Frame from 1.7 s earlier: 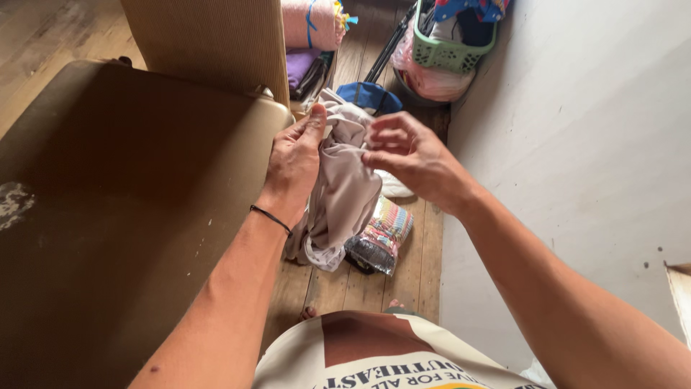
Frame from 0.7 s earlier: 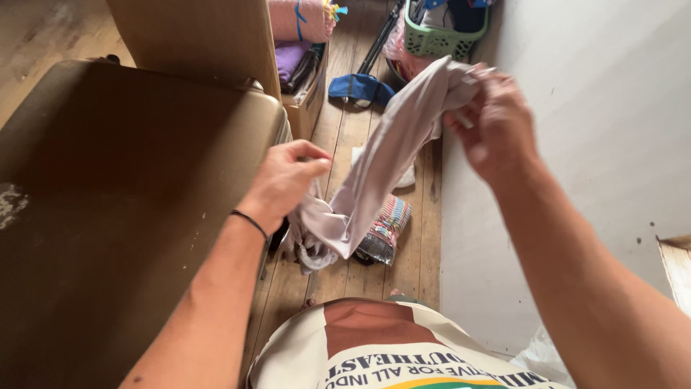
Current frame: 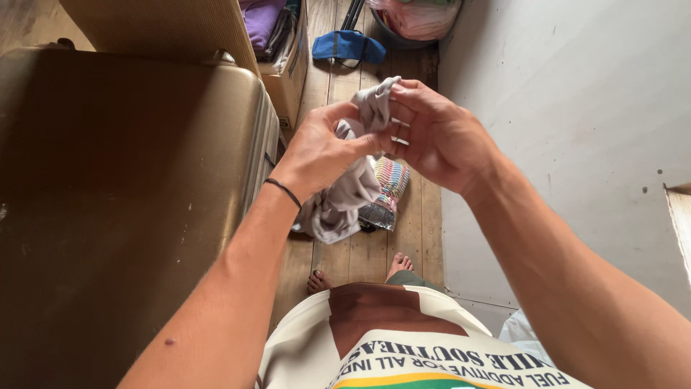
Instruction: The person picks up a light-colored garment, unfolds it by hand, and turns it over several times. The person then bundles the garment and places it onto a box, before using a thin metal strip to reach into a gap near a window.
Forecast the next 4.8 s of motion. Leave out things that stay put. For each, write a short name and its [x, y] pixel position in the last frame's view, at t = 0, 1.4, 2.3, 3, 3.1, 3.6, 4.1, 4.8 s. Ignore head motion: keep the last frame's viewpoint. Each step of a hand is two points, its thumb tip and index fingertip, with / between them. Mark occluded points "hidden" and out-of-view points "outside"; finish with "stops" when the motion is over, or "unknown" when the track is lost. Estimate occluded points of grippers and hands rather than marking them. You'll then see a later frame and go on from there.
light grey-beige garment: [351, 178] [329, 161] [357, 172] [343, 151] [342, 154] [339, 172] [340, 180] [339, 182]
small black clip: hidden hidden [370, 83] [395, 74] [395, 73] [353, 98] [352, 111] [354, 115]
left hand: [383, 137]/[371, 126] [314, 95]/[323, 99] [347, 127]/[338, 139] [332, 110]/[330, 110] [331, 111]/[328, 110] [348, 115]/[352, 110] [349, 118]/[354, 121] [352, 121]/[356, 127]
right hand: [402, 87]/[391, 89] [389, 108]/[392, 102] [388, 114]/[376, 87] [391, 80]/[396, 78] [391, 76]/[398, 75] [354, 100]/[353, 95] [355, 112]/[350, 104] [355, 121]/[353, 118]

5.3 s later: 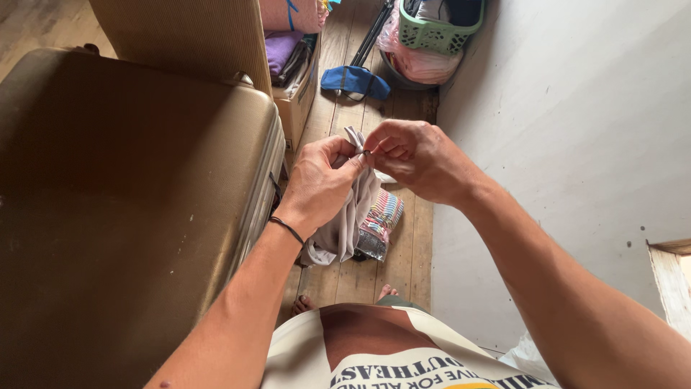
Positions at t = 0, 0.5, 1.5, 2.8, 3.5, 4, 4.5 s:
light grey-beige garment: [351, 211] [346, 208] [357, 209] [439, 194] [532, 196] [518, 191] [483, 184]
left hand: [367, 155]/[367, 160] [357, 154]/[356, 160] [370, 151]/[372, 158] [443, 148]/[442, 151] [545, 153]/[539, 158] [534, 137]/[525, 143] [493, 124]/[489, 130]
right hand: [366, 160]/[366, 153] [364, 159]/[363, 150] [377, 152]/[378, 145] outside outside outside [491, 148]/[483, 128]

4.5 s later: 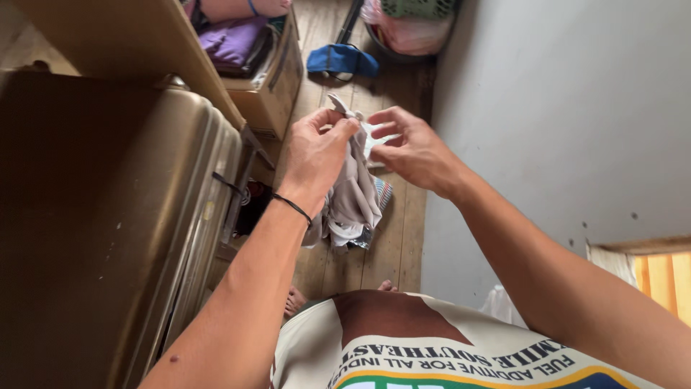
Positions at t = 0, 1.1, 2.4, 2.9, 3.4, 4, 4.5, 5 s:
light grey-beige garment: [351, 189] [191, 207] [268, 173] [216, 182] [250, 164] [150, 53] [254, 126] [305, 120]
left hand: [354, 122]/[356, 129] [102, 169]/[78, 138] [234, 151]/[224, 125] [185, 133]/[190, 140] [165, 180]/[171, 174] outside [114, 112]/[133, 117] [295, 94]/[292, 64]
right hand: [369, 146]/[369, 122] [292, 83]/[289, 87] [277, 129]/[263, 123] [227, 158]/[236, 141] [249, 87]/[249, 67] outside [299, 13]/[301, 8] [278, 30]/[279, 34]

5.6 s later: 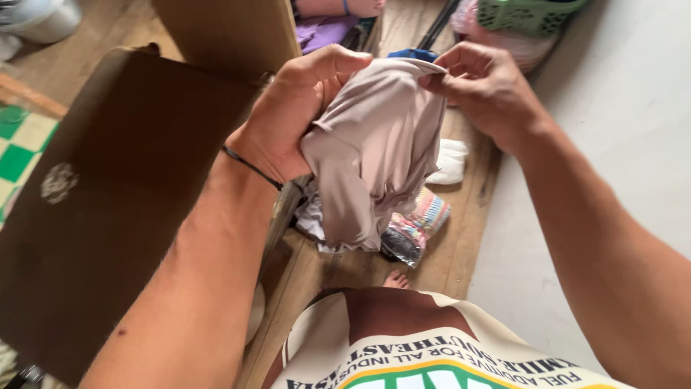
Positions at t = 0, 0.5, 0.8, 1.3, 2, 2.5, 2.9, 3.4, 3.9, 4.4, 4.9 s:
light grey-beige garment: [373, 151] [338, 163] [363, 183] [356, 192] [341, 138] [377, 149] [392, 168] [410, 184] [417, 184] [352, 176] [353, 134]
left hand: [360, 63]/[383, 81] [238, 95]/[240, 101] [319, 188]/[294, 148] [331, 155]/[333, 142] [255, 72]/[283, 62] [331, 92]/[358, 90] [364, 126]/[390, 120] [415, 193]/[430, 190] [422, 211]/[402, 212] [297, 137]/[310, 116] [300, 137]/[308, 142]
right hand: [422, 81]/[426, 76] [406, 150]/[399, 148] [388, 124]/[375, 136] [349, 120]/[351, 132] [315, 41]/[315, 47] [310, 81]/[297, 98] [376, 67]/[354, 66] [413, 219]/[434, 202] [403, 241]/[436, 221] [330, 112]/[325, 112] [409, 52]/[445, 24]

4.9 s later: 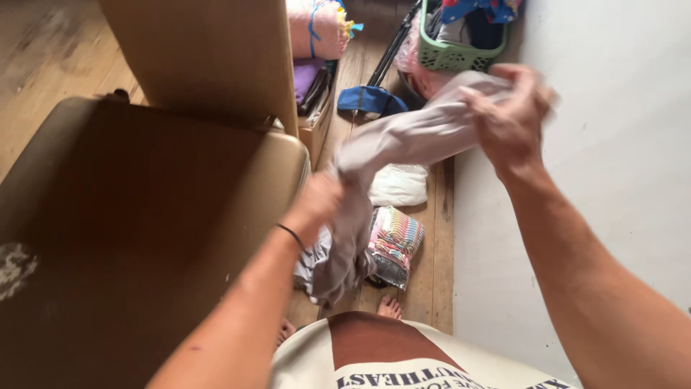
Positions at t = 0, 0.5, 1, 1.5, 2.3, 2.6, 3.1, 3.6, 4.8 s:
light grey-beige garment: [362, 173] [187, 143] [192, 233] [220, 174] [155, 266] [168, 267] [127, 294] [127, 294] hidden
right hand: [461, 101]/[489, 78] [309, 202]/[309, 215] [158, 265]/[131, 228] [248, 290]/[261, 228] outside [212, 258]/[202, 228] [390, 155]/[398, 139] [493, 73]/[498, 63] outside

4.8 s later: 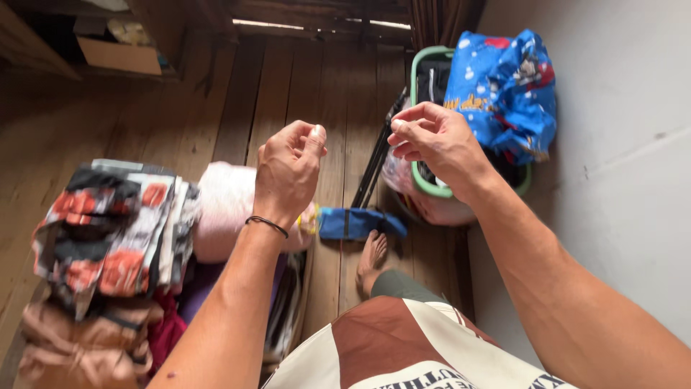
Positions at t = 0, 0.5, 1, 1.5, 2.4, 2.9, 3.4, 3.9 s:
left hand: [321, 126]/[323, 139] outside outside outside outside outside outside outside
right hand: [399, 122]/[396, 124] outside outside outside outside outside outside outside

